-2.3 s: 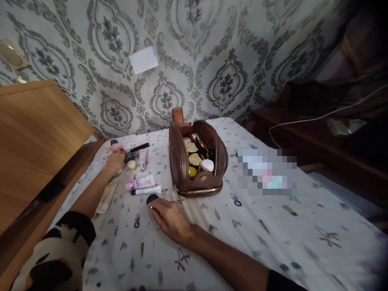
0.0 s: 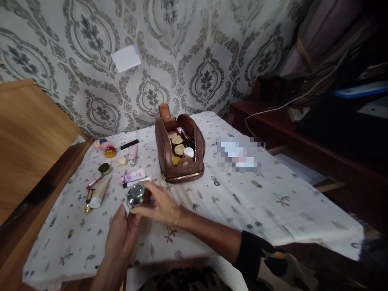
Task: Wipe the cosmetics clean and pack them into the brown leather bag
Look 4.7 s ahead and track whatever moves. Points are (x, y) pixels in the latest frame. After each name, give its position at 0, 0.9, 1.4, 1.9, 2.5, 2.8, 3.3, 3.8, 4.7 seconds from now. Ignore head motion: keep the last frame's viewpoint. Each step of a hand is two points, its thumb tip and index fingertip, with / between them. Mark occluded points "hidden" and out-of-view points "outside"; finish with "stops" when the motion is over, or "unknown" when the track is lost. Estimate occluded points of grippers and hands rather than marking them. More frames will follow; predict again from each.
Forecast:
dark green bottle: (137, 195) (138, 197) (139, 183) (140, 189) (143, 181) (142, 184) (142, 183) (145, 184) (147, 184)
white wipe: (127, 207) (123, 194) (126, 174) (119, 175) (131, 174) (127, 172) (126, 172) (124, 168) (131, 168)
left hand: (130, 198)/(131, 190) (131, 183)/(133, 177) (135, 166)/(135, 165) (122, 165)/(126, 169) (139, 172)/(133, 156) (132, 167)/(133, 161) (130, 167)/(133, 159) (128, 165)/(133, 162) (135, 167)/(137, 159)
right hand: (129, 212)/(132, 189) (133, 206)/(135, 198) (133, 201)/(137, 183) (137, 194)/(139, 190) (146, 178)/(145, 177) (139, 189)/(141, 181) (142, 183)/(143, 179) (140, 186)/(141, 184) (143, 179)/(142, 184)

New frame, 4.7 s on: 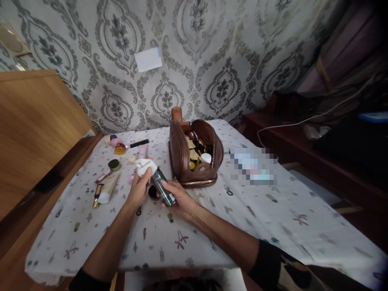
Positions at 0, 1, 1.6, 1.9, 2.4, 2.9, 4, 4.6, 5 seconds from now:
dark green bottle: (162, 186) (162, 187) (166, 183) (162, 187) (165, 184) (161, 189) (167, 180) (165, 187) (163, 173)
white wipe: (145, 167) (140, 165) (151, 175) (140, 169) (148, 171) (138, 166) (151, 171) (155, 172) (165, 189)
left hand: (151, 167)/(151, 159) (146, 165)/(148, 161) (158, 178)/(158, 163) (147, 167)/(149, 158) (155, 172)/(155, 161) (145, 166)/(148, 162) (156, 177)/(157, 180) (148, 176)/(152, 166) (157, 191)/(164, 185)
right hand: (161, 180)/(156, 185) (163, 178)/(156, 185) (166, 171)/(160, 175) (159, 183)/(155, 184) (166, 173)/(157, 177) (160, 182)/(155, 188) (167, 169)/(162, 177) (164, 175)/(159, 181) (166, 172)/(164, 176)

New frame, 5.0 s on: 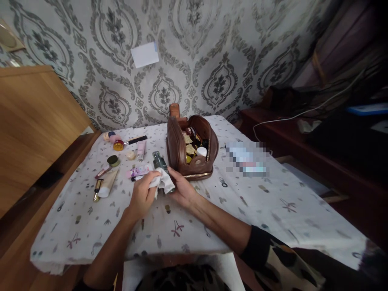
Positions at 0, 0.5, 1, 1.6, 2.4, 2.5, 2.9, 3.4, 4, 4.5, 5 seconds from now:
dark green bottle: (161, 167) (158, 174) (159, 167) (159, 174) (158, 169) (158, 170) (158, 178) (158, 167) (157, 175) (160, 168) (151, 175)
white wipe: (162, 181) (159, 192) (151, 176) (146, 174) (155, 194) (154, 192) (141, 170) (154, 191) (142, 169) (153, 182) (138, 174)
left hand: (155, 183)/(162, 178) (151, 191)/(159, 185) (145, 176)/(152, 170) (143, 175)/(148, 165) (149, 191)/(161, 189) (148, 190)/(160, 187) (139, 172)/(143, 161) (146, 189)/(158, 184) (139, 169)/(141, 159) (152, 177)/(152, 175) (139, 164)/(143, 164)
right hand: (163, 166)/(162, 169) (158, 167)/(156, 173) (160, 162)/(159, 162) (158, 168)/(156, 170) (160, 165)/(160, 167) (160, 165)/(160, 169) (156, 171)/(154, 172) (161, 164)/(160, 166) (156, 169)/(155, 173) (161, 164)/(161, 168) (155, 172)/(154, 172)

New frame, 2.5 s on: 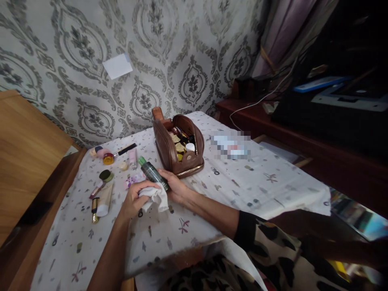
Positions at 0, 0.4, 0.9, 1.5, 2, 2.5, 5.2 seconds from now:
dark green bottle: (153, 175) (154, 182) (153, 172) (153, 179) (154, 172) (147, 181) (171, 133)
white wipe: (154, 197) (136, 179) (154, 196) (137, 178) (150, 188) (134, 184) (150, 179)
left hand: (147, 197)/(158, 191) (134, 181)/(137, 169) (146, 196)/(156, 188) (134, 178)/(134, 168) (149, 183)/(148, 181) (133, 173)/(137, 172) (160, 176)/(157, 176)
right hand: (154, 170)/(155, 173) (151, 176)/(150, 177) (155, 168)/(154, 171) (151, 174)/(150, 178) (155, 169)/(156, 172) (150, 177)/(149, 178) (172, 134)/(166, 131)

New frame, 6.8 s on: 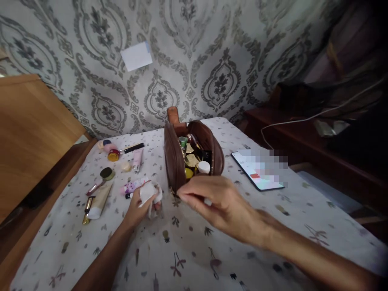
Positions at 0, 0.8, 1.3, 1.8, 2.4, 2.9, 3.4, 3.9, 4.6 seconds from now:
white wipe: (139, 187) (128, 176) (110, 169) (140, 169) (97, 202) (134, 192) (134, 195) (133, 199) (121, 191)
pale pink tube with silver cap: (137, 158) (137, 158) (137, 158) (136, 157) (137, 188) (160, 197) (155, 198) (160, 194) (145, 191)
right hand: (181, 192)/(179, 201) (140, 194)/(144, 199) (142, 198)/(147, 204) (142, 198)/(147, 205) (134, 202)/(136, 187) (139, 211)/(144, 192) (137, 214)/(140, 191) (143, 207)/(147, 188) (146, 208)/(145, 188)

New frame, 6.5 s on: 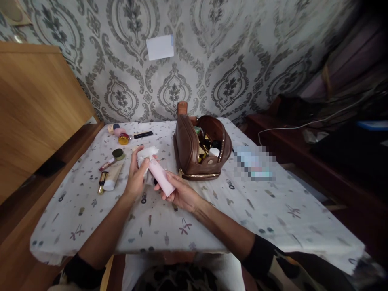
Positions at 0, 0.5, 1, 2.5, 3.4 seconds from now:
white wipe: (147, 154) (134, 154) (140, 155) (128, 158) (152, 181)
pale pink tube with silver cap: (161, 176) (150, 178) (153, 171) (151, 175) (176, 164)
left hand: (148, 157)/(145, 148) (136, 153)/(136, 152) (146, 156)/(157, 158) (145, 157)/(151, 157) (166, 182)/(163, 181)
right hand: (166, 173)/(156, 172) (151, 203)/(152, 173) (153, 193)/(150, 171) (158, 184)/(156, 189) (175, 184)/(165, 171)

